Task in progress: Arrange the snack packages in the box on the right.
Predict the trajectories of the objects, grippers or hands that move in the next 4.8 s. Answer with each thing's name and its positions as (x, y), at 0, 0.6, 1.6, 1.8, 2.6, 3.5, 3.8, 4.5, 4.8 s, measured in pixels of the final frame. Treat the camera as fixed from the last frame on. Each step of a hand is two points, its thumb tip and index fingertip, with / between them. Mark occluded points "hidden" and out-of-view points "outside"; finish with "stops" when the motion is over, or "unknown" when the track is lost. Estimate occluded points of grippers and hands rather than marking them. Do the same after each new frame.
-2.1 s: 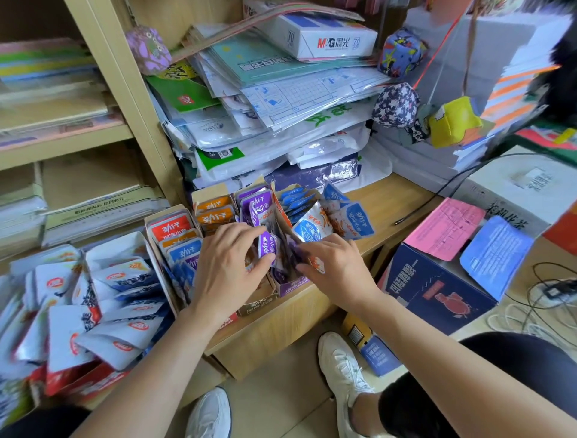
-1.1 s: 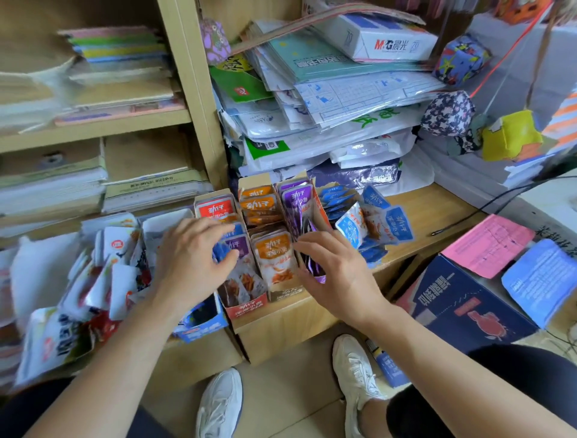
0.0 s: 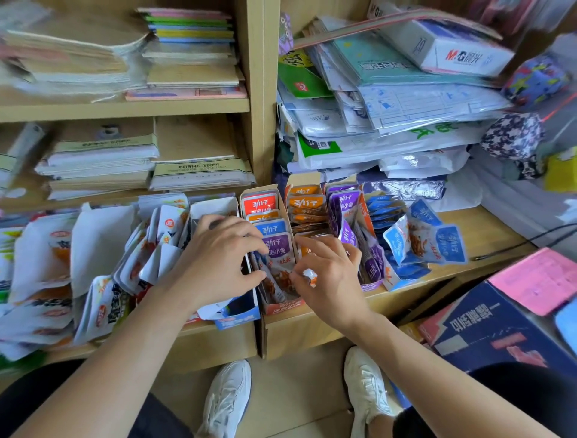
purple and white snack packet: (274, 286) (277, 284) (388, 193) (357, 215) hidden hidden hidden hidden hidden
blue and white snack packet: hidden hidden (281, 279) (280, 282) (310, 237) (435, 189) (441, 198) (435, 228) (439, 233)
bunch of blue and white snack packets: (271, 229) hidden hidden hidden hidden (316, 224) (347, 180) (406, 181) (408, 211)
left hand: (269, 268)/(267, 254) (278, 244)/(279, 233) (271, 251)/(273, 252) (277, 250)/(267, 257) (276, 239)/(283, 202) (309, 219)/(305, 211) (348, 165)/(341, 164) (404, 175)/(397, 177) (401, 220)/(403, 209)
right hand: (292, 273)/(296, 277) (290, 278)/(294, 280) (411, 200)/(403, 207) (369, 216)/(367, 229) (312, 235)/(312, 233) (453, 188)/(455, 199) (461, 203)/(455, 196) (439, 222)/(443, 198) (439, 240)/(457, 188)

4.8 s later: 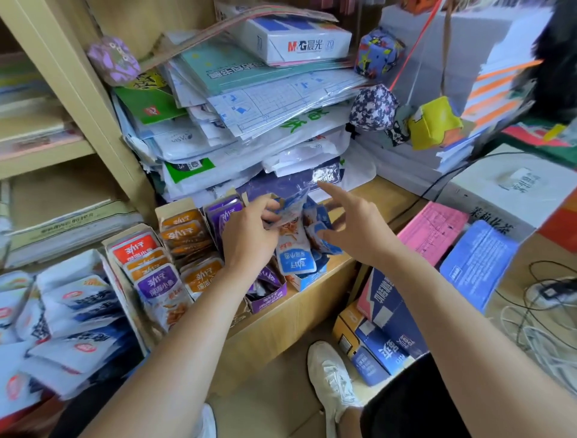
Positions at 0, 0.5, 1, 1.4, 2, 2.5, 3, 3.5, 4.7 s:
blue and white snack packet: (317, 224) (306, 213) (306, 214) (307, 213) (296, 212) hidden hidden hidden hidden
bunch of blue and white snack packets: (288, 210) (272, 209) (260, 206) (262, 215) (271, 223) hidden hidden hidden hidden
blue and white snack packet: hidden hidden hidden hidden hidden hidden (159, 320) (212, 218) (290, 186)
purple and white snack packet: (166, 296) (166, 296) (166, 296) (166, 296) (166, 296) (166, 296) (152, 293) (161, 306) (181, 206)
left hand: (283, 221)/(281, 210) (268, 209)/(265, 210) (258, 205)/(254, 211) (269, 219)/(261, 216) (236, 245)/(246, 215) (147, 292)/(146, 269) (150, 292)/(143, 295) (160, 291)/(153, 266) (147, 209)/(132, 210)
right hand: (320, 231)/(319, 176) (290, 253)/(288, 224) (327, 231)/(313, 196) (312, 236)/(307, 218) (284, 237)/(286, 213) (177, 313)/(172, 287) (164, 311)/(176, 307) (228, 222)/(224, 222) (304, 194)/(305, 185)

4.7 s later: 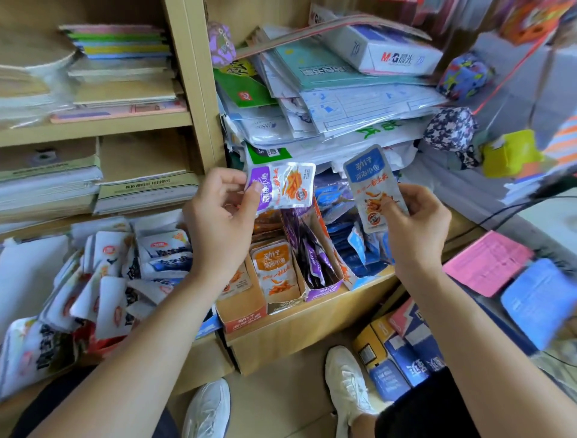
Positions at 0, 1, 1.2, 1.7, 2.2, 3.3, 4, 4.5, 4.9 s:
blue and white snack packet: (374, 188) (372, 209) (380, 216) hidden hidden hidden hidden hidden hidden
purple and white snack packet: (282, 186) (310, 222) (307, 224) (310, 228) (299, 220) hidden hidden hidden hidden
bunch of orange and white snack packets: (234, 280) (234, 280) (234, 280) (234, 280) hidden (215, 275) (187, 208) (246, 204) (256, 232)
left hand: (256, 183)/(244, 181) (314, 231)/(301, 188) (318, 238)/(302, 199) (296, 233)/(293, 196) (266, 265)/(256, 227) (225, 263)/(217, 258) (158, 199)/(161, 212) (227, 200)/(223, 208) (264, 259)/(264, 231)
right hand: (388, 198)/(390, 189) (372, 214)/(378, 189) (381, 223)/(384, 196) (324, 247)/(324, 217) (283, 251)/(301, 224) (276, 276)/(273, 250) (273, 276)/(270, 236) (277, 281)/(271, 241) (285, 253)/(286, 226)

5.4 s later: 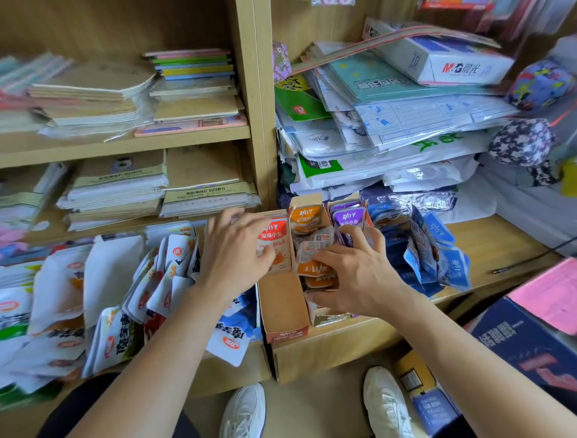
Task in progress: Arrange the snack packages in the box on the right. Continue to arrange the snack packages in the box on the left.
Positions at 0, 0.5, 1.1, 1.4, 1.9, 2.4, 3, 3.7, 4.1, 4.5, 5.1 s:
red and white snack packets: (274, 243) (274, 243) (274, 245) (277, 262) (279, 277) (279, 277) (273, 254) (270, 244) stops
red cardboard snack box: (280, 282) (280, 274) (283, 280) (287, 300) (285, 298) (283, 300) (285, 288) (277, 274) stops
left hand: (269, 241)/(269, 217) (275, 256)/(271, 235) (272, 232)/(269, 209) (270, 230)/(273, 218) (260, 223)/(270, 216) (275, 262)/(277, 218) (259, 227)/(258, 226) (349, 299)/(353, 276) (333, 282)/(332, 274) (286, 345)/(294, 326) outside
right hand: (307, 292)/(315, 265) (307, 306)/(312, 253) (303, 298)/(312, 249) (285, 261)/(291, 219) (291, 283)/(294, 268) (292, 283)/(294, 263) (298, 279)/(297, 265) (377, 287)/(376, 253) (374, 288)/(372, 276) (328, 301)/(321, 287) (140, 389)/(116, 360)

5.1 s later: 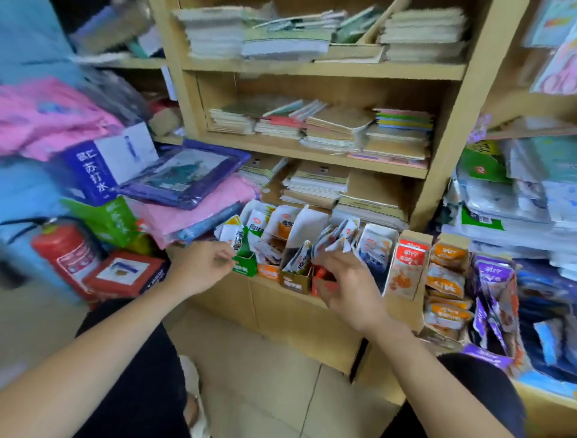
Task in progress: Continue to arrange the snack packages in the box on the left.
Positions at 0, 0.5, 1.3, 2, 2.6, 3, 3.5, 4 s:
green and white snack packet: hidden (224, 240) (233, 232) (247, 243) (248, 240) (249, 240) (250, 243) (242, 235)
left hand: (231, 263)/(236, 258) (214, 238)/(207, 224) (225, 226)/(226, 222) (246, 250)/(254, 235) (250, 225)/(256, 207) (258, 222)/(257, 215) (252, 215)/(251, 204) (243, 236)/(233, 235)
right hand: (318, 282)/(314, 262) (238, 239)/(244, 219) (294, 219)/(284, 210) (264, 240)/(256, 234) (248, 240)/(257, 236) (249, 245)/(256, 238) (256, 247)/(257, 236) (261, 238)/(260, 222)

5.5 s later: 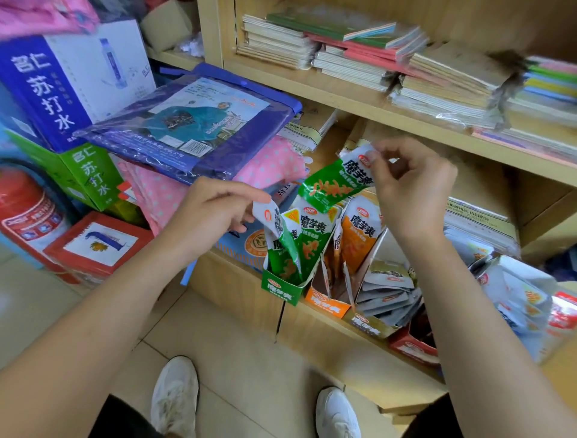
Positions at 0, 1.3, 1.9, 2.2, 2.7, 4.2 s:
green and white snack packet: (278, 237) (288, 250) (288, 249) (294, 239) (289, 241) (305, 240)
green and white snack packet: (339, 179) (368, 150) (318, 204) hidden hidden hidden
green and white snack packet: (312, 235) (312, 235) (312, 235) (313, 224) (316, 219) hidden
left hand: (244, 209)/(270, 199) (286, 235)/(289, 227) (281, 227)/(287, 219) (284, 206)/(288, 198) (273, 209)/(280, 206) (308, 205)/(309, 199)
right hand: (374, 152)/(369, 149) (370, 164)/(369, 163) (329, 196)/(332, 186) (311, 227)/(308, 219) (335, 206)/(331, 206) (345, 226)/(333, 201)

